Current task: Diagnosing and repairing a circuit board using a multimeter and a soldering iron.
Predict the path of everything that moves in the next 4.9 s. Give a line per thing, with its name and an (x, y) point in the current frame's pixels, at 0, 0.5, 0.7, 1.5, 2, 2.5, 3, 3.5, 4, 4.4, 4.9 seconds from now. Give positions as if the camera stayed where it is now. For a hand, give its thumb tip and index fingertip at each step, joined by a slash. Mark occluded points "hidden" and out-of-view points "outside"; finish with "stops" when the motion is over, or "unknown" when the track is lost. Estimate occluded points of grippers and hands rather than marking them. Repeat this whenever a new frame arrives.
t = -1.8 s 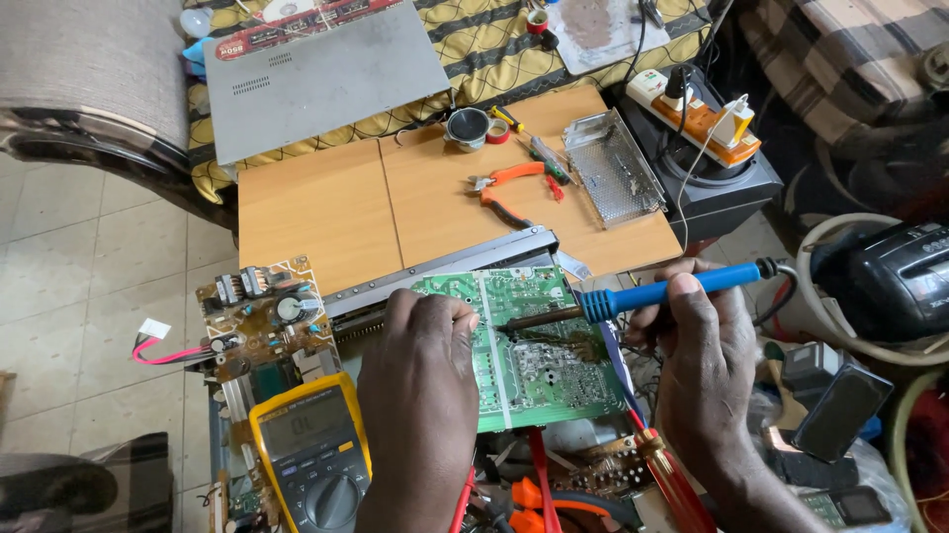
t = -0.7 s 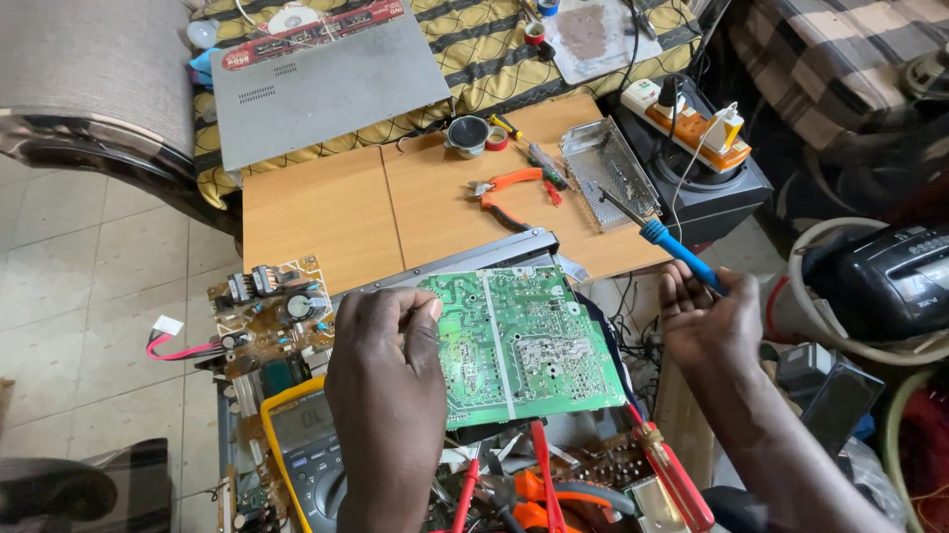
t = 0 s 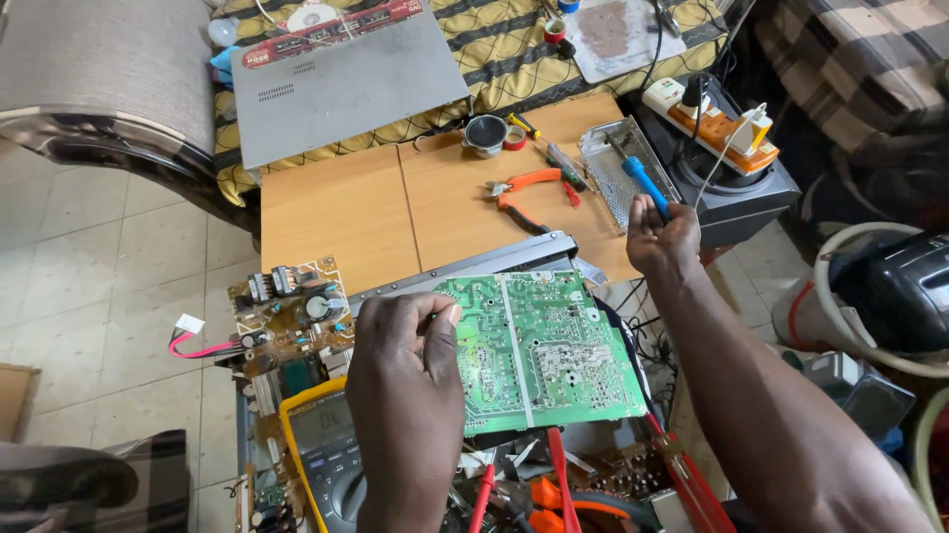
blue soldering iron: (639, 175) (638, 181) (642, 186) (649, 194) stops
left hand: (447, 313)/(448, 308) (449, 311)/(450, 307) (450, 312)/(450, 306) (452, 312)/(454, 308) (437, 321)/(435, 315) (490, 463)/(492, 470) (468, 484)/(470, 484) (493, 503)/(487, 498) (482, 492)/(462, 459) (488, 375)/(440, 349) (469, 438)/(413, 373)
right hand: (671, 205)/(654, 199) (664, 206)/(644, 198) (672, 213)/(642, 202) (689, 215)/(666, 232) (646, 241)/(643, 250) (679, 305)/(663, 323) (689, 339)/(665, 364) (657, 368)/(642, 377) (646, 389)/(625, 364) (635, 380)/(632, 343) (644, 404)/(636, 362)

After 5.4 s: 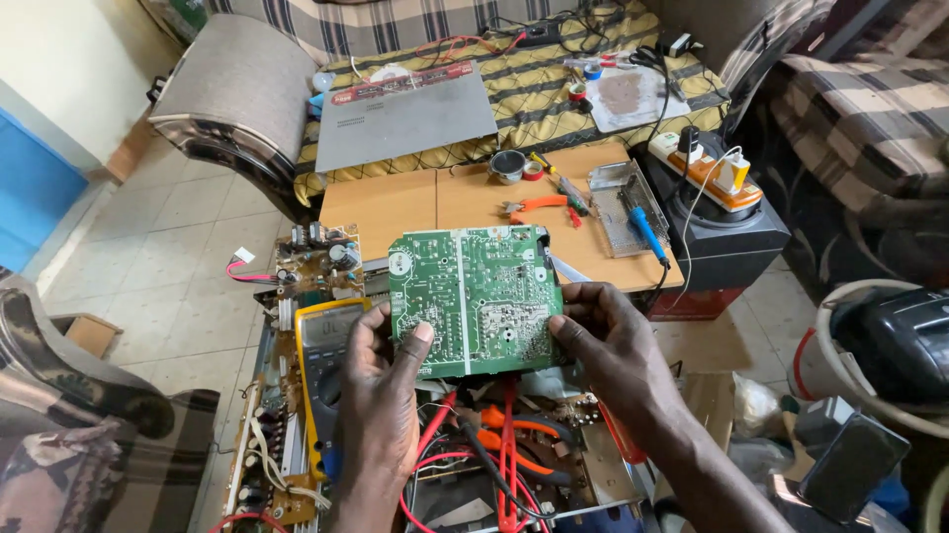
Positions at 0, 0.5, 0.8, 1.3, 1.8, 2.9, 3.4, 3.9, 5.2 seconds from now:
green circuit board with brown component side: (476, 301) (473, 300) (471, 299) (478, 301) (483, 305) (499, 291) (497, 307) (514, 313) (518, 298)
left hand: (419, 330)/(394, 306) (423, 332)/(389, 309) (422, 331)/(391, 312) (430, 335)/(398, 312) (429, 345)/(403, 311) (452, 357)/(435, 359) (521, 388)/(507, 389) (549, 414)/(529, 427) (468, 348)/(482, 320)
right hand: (554, 320)/(556, 301) (552, 319)/(555, 303) (533, 322)/(552, 295) (538, 324)/(558, 302) (531, 330)/(557, 312) (593, 279)/(531, 275) (562, 297)/(532, 280) (544, 295)/(534, 316) (530, 320)/(541, 294)

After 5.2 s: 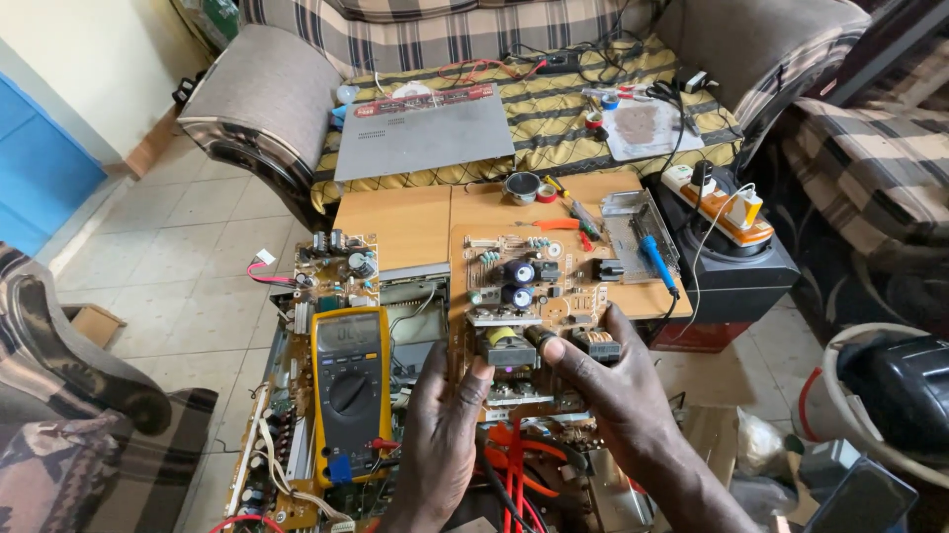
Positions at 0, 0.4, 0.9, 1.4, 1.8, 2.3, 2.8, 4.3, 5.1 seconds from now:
left hand: (482, 365)/(496, 337) (470, 368)/(485, 341) (469, 367)/(483, 335) (470, 366)/(484, 335) (468, 368)/(482, 338) (472, 364)/(482, 327) (461, 363)/(483, 320) (473, 374)/(488, 335) (517, 391)/(556, 313)
right hand: (547, 342)/(555, 316) (539, 353)/(554, 324) (537, 354)/(546, 320) (538, 354)/(546, 321) (536, 353)/(545, 325) (549, 344)/(605, 302) (561, 341)/(570, 339) (569, 339)/(599, 353) (568, 336)/(582, 344)

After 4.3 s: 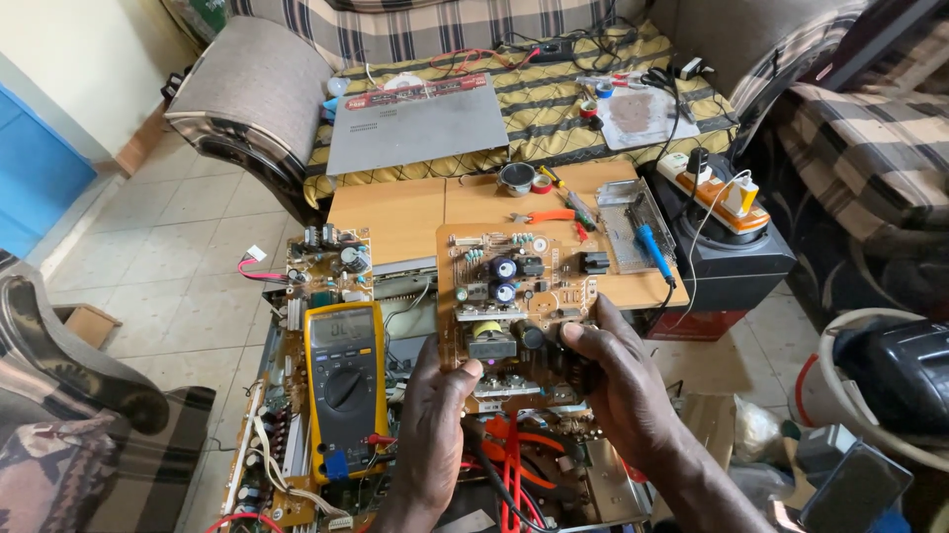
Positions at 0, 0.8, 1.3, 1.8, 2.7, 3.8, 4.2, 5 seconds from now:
green circuit board with brown component side: (520, 312) (521, 302) (533, 313) (461, 343) stops
left hand: (469, 368)/(484, 328) (514, 383)/(552, 304) (568, 414)/(506, 291) (329, 344)/(411, 294) (331, 348)/(383, 302) (335, 349)/(395, 304) (339, 349)/(403, 304) (340, 351)/(407, 306)
right hand: (566, 330)/(596, 344) (564, 327)/(578, 335) (608, 301)/(545, 306) (518, 355)/(551, 283) (526, 352)/(542, 287) stops

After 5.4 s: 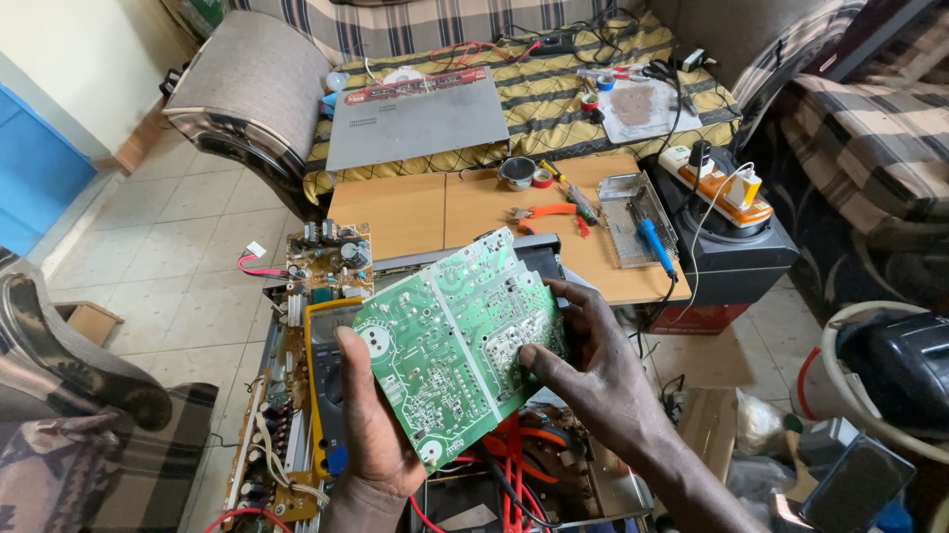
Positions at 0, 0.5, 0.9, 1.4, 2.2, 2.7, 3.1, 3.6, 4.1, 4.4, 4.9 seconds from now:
green circuit board with brown component side: (460, 343) (461, 343) (463, 344) (472, 355) (472, 357) (469, 351) (465, 345) (400, 318) (404, 323) stops
left hand: (341, 347)/(406, 300) (340, 348)/(407, 300) (344, 351)/(405, 305) (362, 356)/(391, 309) (353, 343)/(404, 305) (352, 341)/(396, 314) (342, 339)/(398, 307) (266, 341)/(342, 264) (262, 342)/(341, 271) (263, 343)/(358, 262) (261, 345)/(353, 269)
right hand: (526, 351)/(542, 286) (526, 349)/(544, 285) (526, 350)/(543, 285) (538, 337)/(542, 318) (561, 322)/(562, 284) (565, 314)/(550, 291) (576, 306)/(551, 295) (515, 365)/(519, 359) (453, 504)/(483, 498) (466, 507)/(465, 482) (459, 506)/(472, 490)

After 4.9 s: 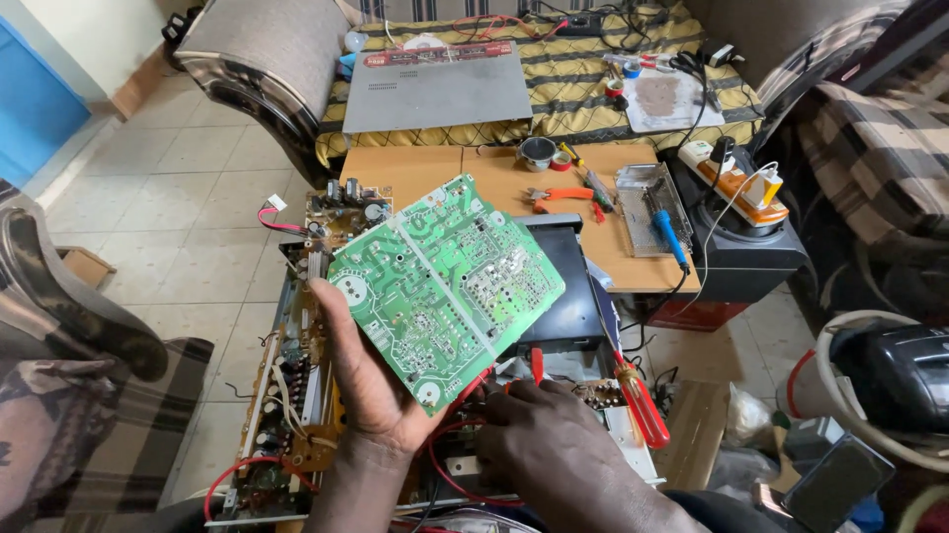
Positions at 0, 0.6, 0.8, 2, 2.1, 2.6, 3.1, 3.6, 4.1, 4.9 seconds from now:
left hand: (313, 292)/(397, 227) (315, 292)/(397, 231) (314, 294)/(396, 231) (320, 289)/(408, 231) (321, 288)/(415, 231) (321, 281)/(399, 230) (316, 282)/(392, 228) (310, 282)/(394, 229) (309, 285)/(390, 228) (293, 290)/(394, 227)
right hand: (478, 471)/(492, 457) (488, 475)/(495, 453) (490, 477)/(488, 447) (481, 463)/(483, 463) (472, 461)/(455, 456) (491, 446)/(473, 454) (473, 455)/(454, 456) (489, 465)/(477, 465) (477, 472)/(453, 463) (466, 468)/(451, 461)

